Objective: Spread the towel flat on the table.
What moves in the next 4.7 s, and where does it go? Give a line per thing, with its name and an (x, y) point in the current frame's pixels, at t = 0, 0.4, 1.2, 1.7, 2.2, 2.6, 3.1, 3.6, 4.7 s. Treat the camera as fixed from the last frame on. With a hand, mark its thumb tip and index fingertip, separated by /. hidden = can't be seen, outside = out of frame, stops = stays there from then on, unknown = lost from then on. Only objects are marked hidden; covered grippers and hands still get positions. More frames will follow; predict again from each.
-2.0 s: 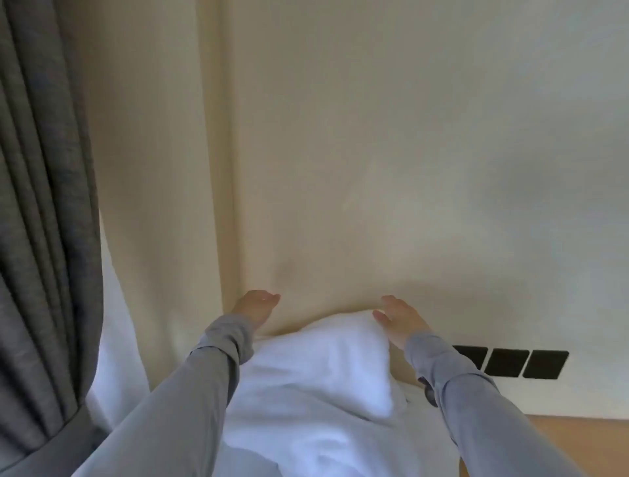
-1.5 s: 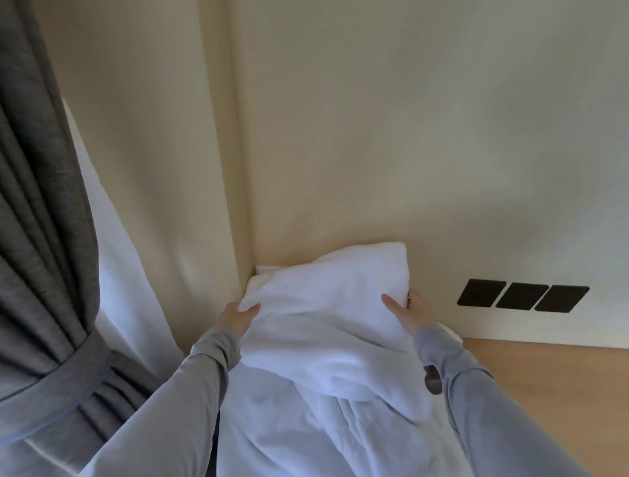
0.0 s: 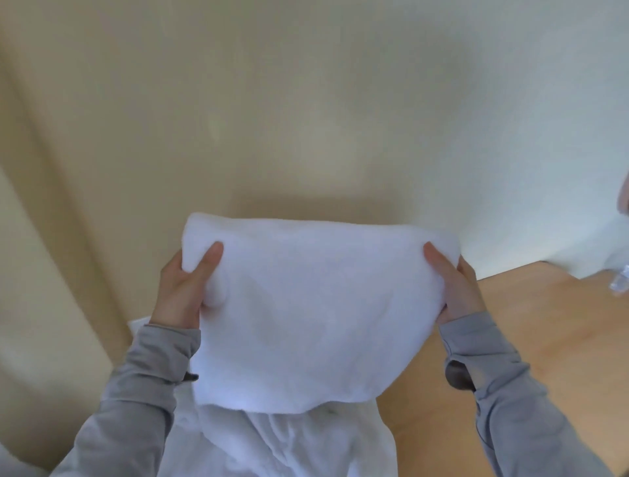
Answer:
white towel: (314, 310) (600, 332) outside (546, 339) (533, 343) (562, 306) (544, 348) (537, 356) (549, 344)
left hand: (218, 244)/(219, 242) (466, 219)/(450, 223) (547, 232)/(532, 245) (496, 334)/(459, 340) (507, 352)/(502, 389) (474, 314)/(458, 340) (458, 338)/(435, 360) (470, 363)/(441, 374) (505, 391)/(476, 399)
right hand: (424, 244)/(418, 240) outside outside (598, 351)/(596, 359) (589, 342)/(578, 335) (606, 266)/(603, 265) (581, 315)/(579, 311) (562, 320)/(568, 320) (569, 352)/(554, 329)

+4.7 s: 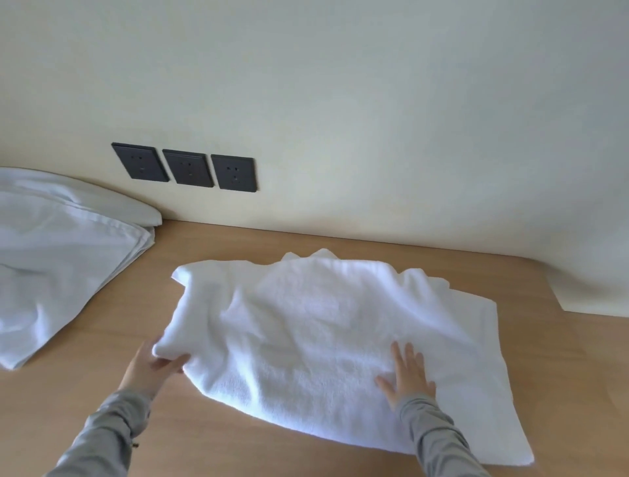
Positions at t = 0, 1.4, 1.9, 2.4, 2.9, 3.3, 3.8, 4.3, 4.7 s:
white towel: (339, 349) (271, 307) (257, 310) (339, 316) (259, 283) (260, 287) (270, 292) (300, 290) (339, 316)
left hand: (198, 361)/(172, 349) (205, 276)/(195, 264) (196, 264)/(205, 277) (281, 282)/(267, 279) (215, 215)/(201, 227) (241, 230)/(233, 249) (235, 249)/(227, 278) (273, 251)/(264, 258) (283, 281)/(281, 291)
right hand: (377, 375)/(395, 340) (185, 255)/(196, 248) (216, 269)/(222, 280) (404, 217)/(408, 217) (311, 209)/(306, 209) (231, 229)/(227, 228) (257, 244)/(260, 243) (295, 255)/(300, 240) (311, 255)/(311, 239)

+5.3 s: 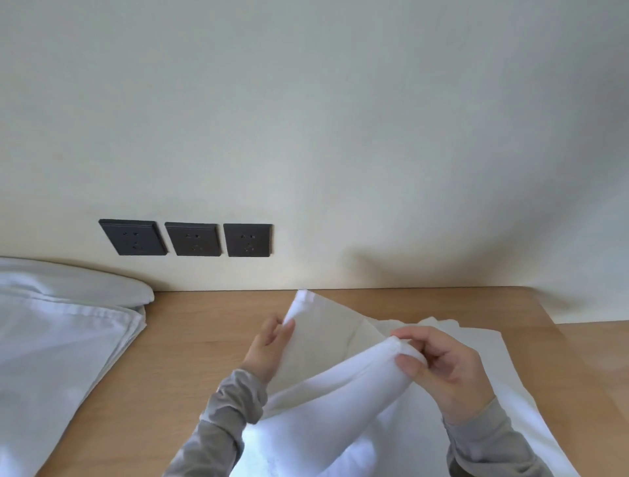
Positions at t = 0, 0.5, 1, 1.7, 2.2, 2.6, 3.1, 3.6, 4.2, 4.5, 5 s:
white towel: (388, 408) (394, 434) (393, 464) outside outside (378, 474) (365, 460) (386, 440) (386, 398) (365, 372) (331, 297)
left hand: (292, 319)/(292, 332) (318, 346)/(298, 362) (303, 364)/(306, 372) (332, 380)/(336, 396) (322, 375)/(330, 389) (314, 366)/(322, 372) (321, 388)/(328, 386) (316, 464)/(312, 415) (217, 395)/(174, 369) (168, 308)/(183, 236) (126, 146)/outside
right hand: (396, 360)/(389, 334) (393, 386)/(390, 358) (378, 380)/(364, 366) (336, 383)/(334, 379) (335, 376)/(349, 375) (325, 368)/(328, 348) (339, 341)/(333, 335) (440, 306)/(426, 282) (555, 255)/(547, 230) (576, 216)/(571, 179) (572, 138)/(596, 100)

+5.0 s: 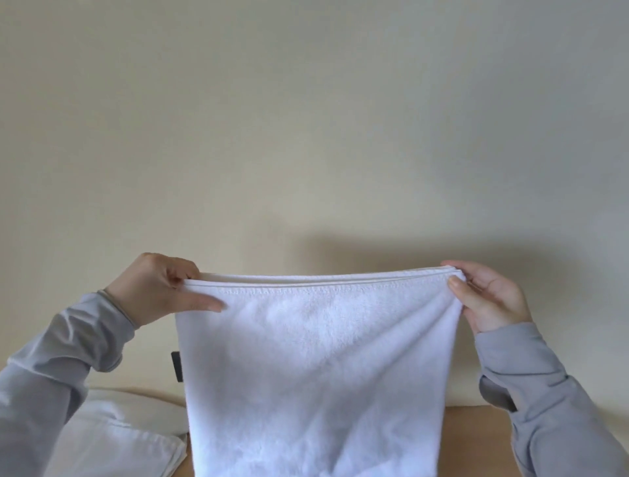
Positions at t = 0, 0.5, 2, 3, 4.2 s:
white towel: (316, 384) (361, 246) (474, 237) outside outside
left hand: (220, 310)/(177, 300) (216, 16)/(166, 62) outside/(227, 10) outside outside
right hand: (446, 281)/(442, 265) (572, 96)/(587, 62) outside outside (248, 425)/(237, 421)

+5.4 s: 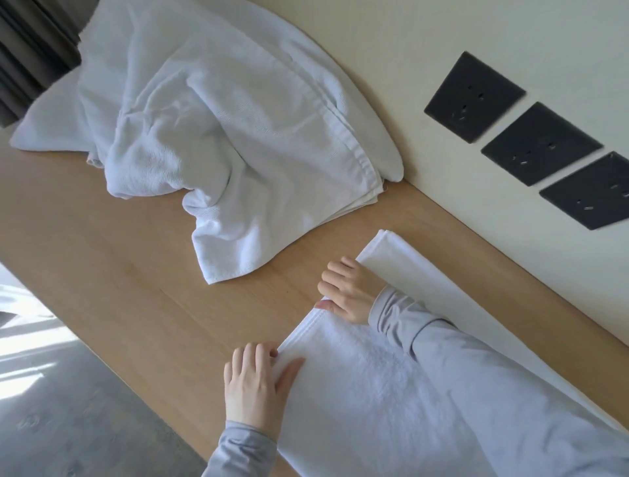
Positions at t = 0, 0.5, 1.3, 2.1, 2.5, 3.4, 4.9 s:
white towel: (408, 398) (405, 399) (405, 391) (397, 391) (402, 389) (433, 389) (487, 451)
left hand: (295, 346)/(274, 362) (280, 341)/(253, 377) (276, 348)/(268, 354) (261, 357)/(254, 361) (258, 356)/(246, 371) (303, 354)/(288, 328) (388, 412)/(368, 369)
right hand: (313, 295)/(335, 290) (322, 263)/(343, 265) (338, 290)/(333, 283) (328, 275)/(332, 265) (349, 243)/(355, 239) (317, 374)/(300, 343) (402, 427)/(399, 380)

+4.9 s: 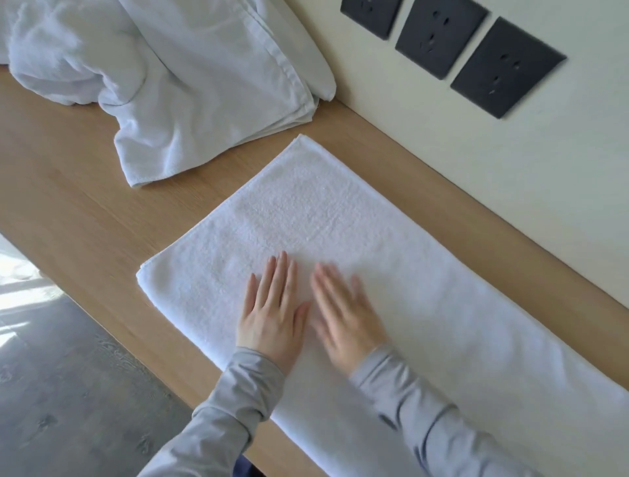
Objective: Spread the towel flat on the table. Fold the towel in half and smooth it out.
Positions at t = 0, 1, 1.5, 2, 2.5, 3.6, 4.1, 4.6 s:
white towel: (393, 329) (391, 342) (391, 342) (383, 334) (424, 361) (428, 383) (451, 404) (440, 390)
left hand: (301, 299)/(287, 266) (302, 299)/(287, 260) (306, 301)/(289, 260) outside/(530, 464) outside (500, 437)/(471, 374) (495, 430)/(476, 370) (493, 431)/(475, 373)
right hand: (315, 312)/(317, 274) (299, 432)/(305, 376) (523, 343)/(537, 315) outside outside outside outside outside

